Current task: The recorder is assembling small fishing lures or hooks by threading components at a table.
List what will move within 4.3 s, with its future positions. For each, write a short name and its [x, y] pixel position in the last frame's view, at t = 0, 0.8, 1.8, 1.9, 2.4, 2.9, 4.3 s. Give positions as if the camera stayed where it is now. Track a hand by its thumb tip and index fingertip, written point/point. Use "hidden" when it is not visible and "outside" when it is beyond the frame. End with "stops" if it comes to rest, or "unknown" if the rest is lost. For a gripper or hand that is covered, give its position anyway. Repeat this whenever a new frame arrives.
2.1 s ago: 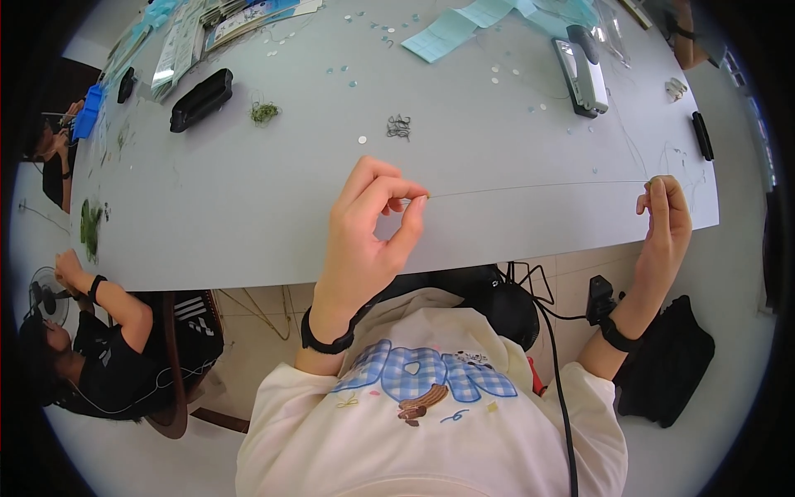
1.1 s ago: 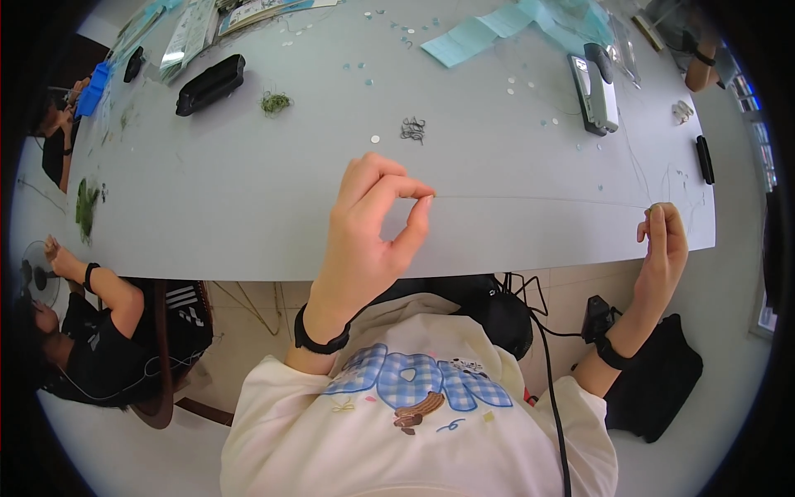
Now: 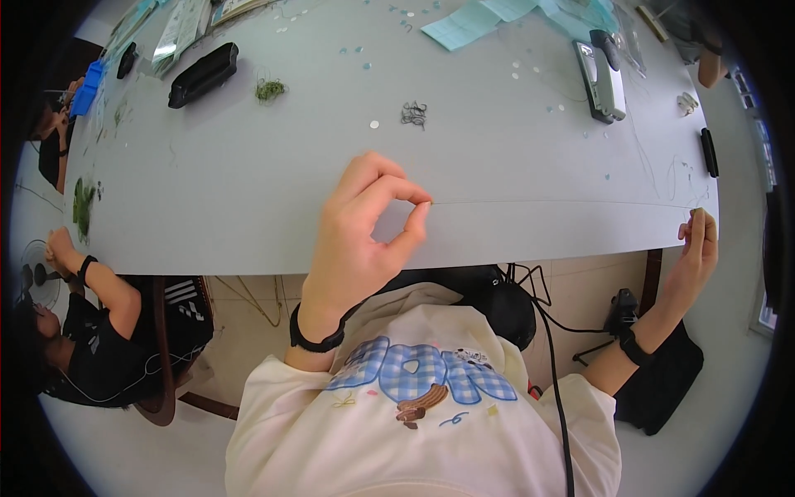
small green lure on thin fishing line: [432, 204] [448, 218] [452, 231] [453, 235] [449, 236] [448, 237] [462, 225]
left hand: [414, 208]/[414, 201] [432, 221]/[435, 216] [440, 233]/[452, 227] [442, 235]/[454, 227] [433, 236]/[452, 204] [427, 237]/[437, 206] [444, 225]/[449, 219]
right hand: [698, 212]/[689, 214] [718, 216]/[708, 216] [728, 217]/[718, 219] [729, 218]/[719, 220] [725, 219]/[714, 223] [722, 222]/[712, 221] [668, 205]/[676, 198]

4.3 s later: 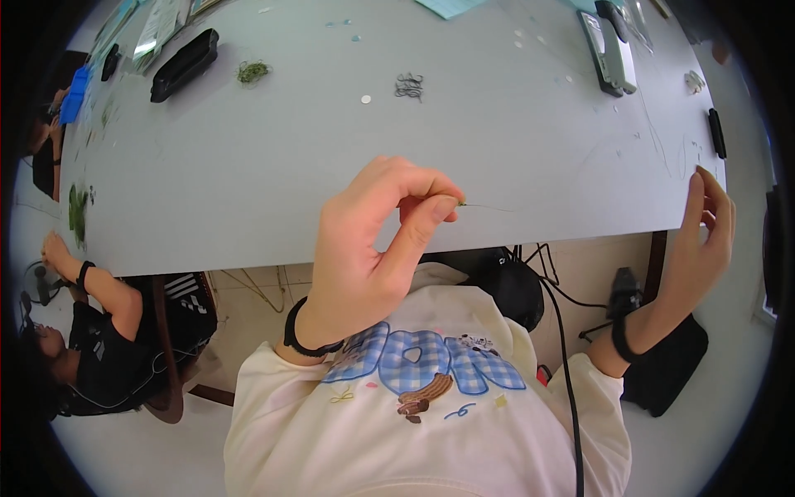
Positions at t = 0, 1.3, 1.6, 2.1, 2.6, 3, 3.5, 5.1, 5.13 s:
small green lure on thin fishing line: [461, 204] [497, 237] [495, 237] [489, 247] [490, 249] [492, 253] [498, 259] [482, 263] [481, 263]
left hand: [441, 205]/[446, 198] [478, 251]/[485, 231] [475, 250]/[483, 231] [471, 261]/[477, 242] [471, 261]/[475, 241] [473, 265]/[476, 245] [475, 269]/[479, 257] [461, 275]/[463, 258] [461, 274]/[462, 258]
right hand: [682, 182]/[689, 176] [509, 240]/[517, 230] [509, 240]/[517, 229] [504, 249]/[511, 239] [503, 251]/[512, 238] [504, 255]/[512, 245] [509, 258]/[513, 252] [505, 266]/[509, 256] [505, 265]/[507, 255]

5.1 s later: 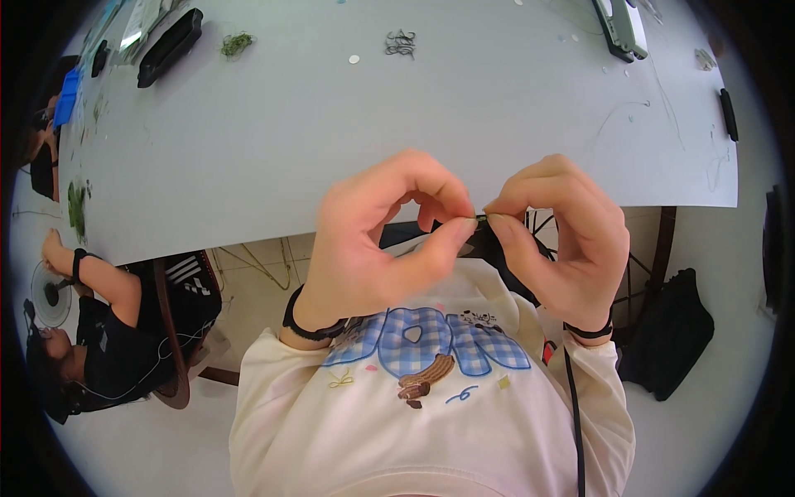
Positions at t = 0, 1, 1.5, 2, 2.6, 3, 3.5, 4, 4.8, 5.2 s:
small green lure on thin fishing line: [481, 219] [482, 225] [486, 222] [483, 222] [473, 219] [455, 216] [437, 206] [446, 213] [445, 207] [458, 195]
left hand: [458, 232]/[459, 212] [457, 242]/[460, 217] [459, 253]/[467, 223] [451, 244]/[457, 226] [454, 247]/[451, 226] [441, 233]/[434, 217] [408, 215]/[397, 189] [416, 220]/[414, 203] [415, 214]/[412, 201] [431, 199]/[428, 191]
right hand: [508, 222]/[510, 209] [502, 228]/[505, 219] [503, 230]/[513, 224] [505, 233]/[504, 222] [483, 225]/[500, 218] [465, 219]/[481, 211] [450, 214]/[464, 202] [458, 224]/[473, 214] [471, 218]/[475, 207] [493, 215]/[492, 205]

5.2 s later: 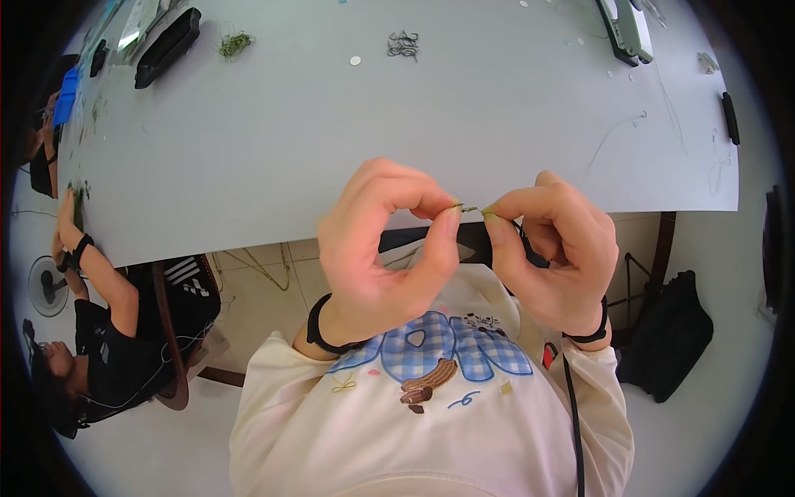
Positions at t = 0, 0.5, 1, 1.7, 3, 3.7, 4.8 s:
small green lure on thin fishing line: [470, 209] [485, 222] [496, 259] [483, 254] [468, 223] [467, 233] [486, 248]
left hand: [442, 212]/[440, 205] [450, 222]/[452, 210] [465, 247]/[475, 246] [452, 272]/[458, 239] [446, 237]/[442, 207] [421, 237]/[425, 256] [456, 280]/[453, 274]
right hand: [503, 229]/[504, 220] [544, 252]/[554, 243] [517, 261]/[518, 249] [502, 245]/[499, 245] [492, 228]/[489, 217] [488, 248]/[491, 229] [480, 267]/[498, 251]

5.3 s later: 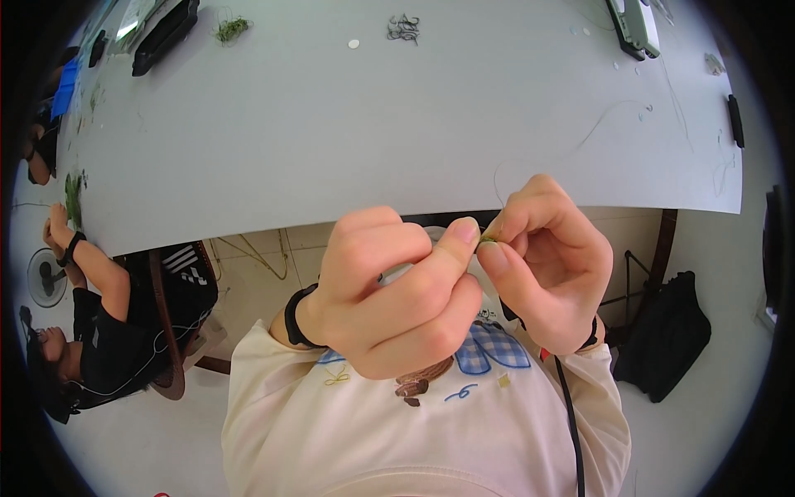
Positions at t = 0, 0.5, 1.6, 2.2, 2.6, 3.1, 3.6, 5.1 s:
small green lure on thin fishing line: [484, 241] [483, 241] [482, 218] [448, 154] [455, 148] [487, 161] [499, 147] [488, 113]
left hand: [449, 266]/[453, 266] [443, 264]/[447, 259] [441, 231]/[441, 258] [431, 169]/[424, 187] [434, 158]/[429, 175] [448, 169]/[460, 197] [479, 175]/[485, 186] [478, 118]/[479, 115]
right hand: [482, 260]/[500, 240] [488, 252]/[497, 242] [489, 232]/[498, 222] [472, 334]/[488, 349] [492, 330]/[514, 331] [496, 174]/[495, 171] [515, 156]/[509, 155] [631, 265]/[649, 244]

